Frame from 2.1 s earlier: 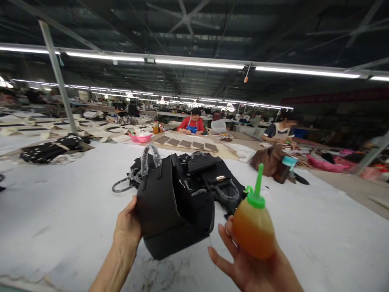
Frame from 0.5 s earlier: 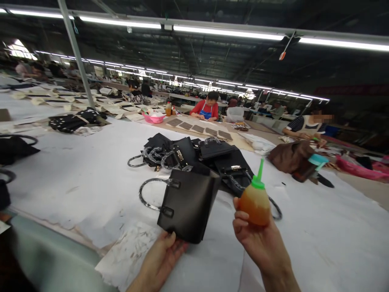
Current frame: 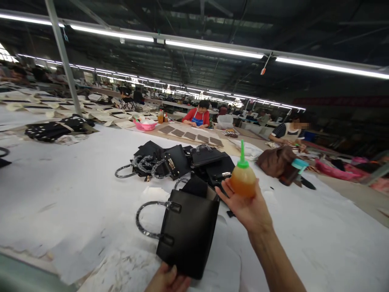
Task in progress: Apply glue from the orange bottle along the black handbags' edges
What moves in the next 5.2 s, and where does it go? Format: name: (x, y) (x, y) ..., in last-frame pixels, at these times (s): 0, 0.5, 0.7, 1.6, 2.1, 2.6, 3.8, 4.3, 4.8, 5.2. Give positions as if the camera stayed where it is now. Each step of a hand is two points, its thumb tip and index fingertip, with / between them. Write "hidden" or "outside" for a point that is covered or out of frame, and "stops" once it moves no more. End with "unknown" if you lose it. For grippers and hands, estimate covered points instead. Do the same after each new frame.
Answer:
black handbag: (188, 231) (188, 230) (187, 237) (173, 231) (172, 233) (177, 229) (181, 222) (184, 223) (146, 256) (133, 277)
orange glue bottle with green nozzle: (243, 179) (240, 197) (243, 204) (237, 204) (224, 201) (229, 205) hidden hidden (258, 240) (244, 236)
right hand: (254, 176)/(237, 175) (249, 189)/(228, 191) (253, 193)/(230, 193) (247, 192)/(227, 191) (235, 190)/(212, 192) (242, 191)/(217, 194) unknown

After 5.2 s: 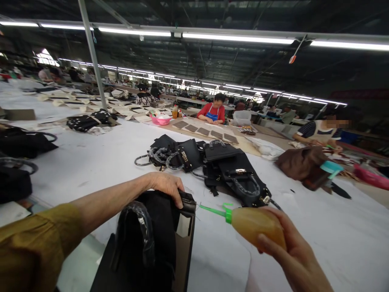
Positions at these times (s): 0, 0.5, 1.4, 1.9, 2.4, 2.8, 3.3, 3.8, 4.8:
black handbag: (151, 246) (150, 244) (149, 248) (148, 248) (158, 235) (169, 225) (170, 225) (171, 226) (174, 224)
orange glue bottle with green nozzle: (257, 227) (239, 218) (233, 228) (233, 231) (254, 221) (254, 217) (250, 211) (248, 220) (245, 236)
left hand: (180, 209)/(182, 208) (179, 209)/(180, 207) (180, 211)/(181, 208) (180, 209)/(181, 205) (190, 195)/(189, 193) (194, 191)/(196, 189) (192, 190)/(194, 189) (193, 191)/(195, 190) (193, 194)/(193, 194)
right hand: (260, 225)/(261, 210) (240, 218)/(245, 203) (234, 232)/(238, 212) (234, 236)/(237, 215) (254, 224)/(260, 206) (256, 221)/(261, 204) (251, 214)/(255, 200) (248, 225)/(252, 208) (244, 240)/(247, 222)

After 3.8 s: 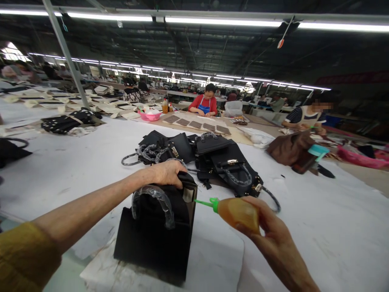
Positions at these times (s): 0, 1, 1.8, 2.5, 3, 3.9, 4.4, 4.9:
black handbag: (157, 229) (159, 228) (162, 232) (160, 239) (166, 235) (161, 255) (160, 257) (157, 261)
orange glue bottle with green nozzle: (238, 214) (235, 230) (230, 254) (231, 267) (233, 238) (230, 246) (230, 250) (230, 257)
left hand: (180, 189)/(183, 187) (179, 193)/(179, 192) (176, 201)/(177, 202) (170, 206)/(176, 207) (176, 210)/(182, 206) (170, 238)/(182, 233) (170, 243)/(183, 234) (170, 243)/(182, 236)
right hand: (238, 219)/(242, 200) (234, 236)/(237, 216) (226, 261)/(227, 237) (231, 274)/(231, 248) (234, 241)/(238, 226) (229, 251)/(233, 234) (229, 252)/(233, 238) (230, 261)/(233, 245)

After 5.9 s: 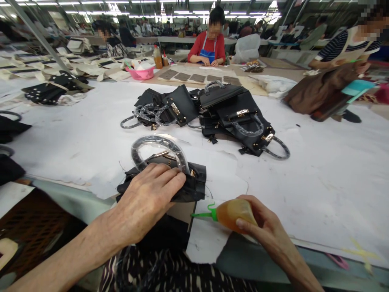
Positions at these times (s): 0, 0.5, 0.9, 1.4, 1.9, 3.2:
orange glue bottle with green nozzle: (235, 215) (235, 228) (236, 235) (239, 232) (238, 237) (240, 238)
right hand: (236, 216)/(236, 203) (237, 232)/(235, 214) (240, 235)/(235, 224) (242, 225)/(238, 226) (240, 229)/(234, 233) (243, 235)/(239, 227)

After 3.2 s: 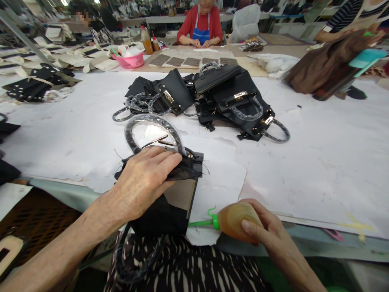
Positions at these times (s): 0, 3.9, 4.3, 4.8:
black handbag: (160, 191) (190, 155) (196, 155) (187, 159)
orange glue bottle with green nozzle: (238, 221) (295, 151) (321, 158) (309, 118)
left hand: (170, 173)/(178, 166) (232, 189)/(224, 166) (208, 164)/(205, 172) (182, 180)/(188, 183)
right hand: (241, 218)/(238, 210) (286, 157)/(276, 147) (305, 164)/(299, 150) (292, 129)/(278, 115)

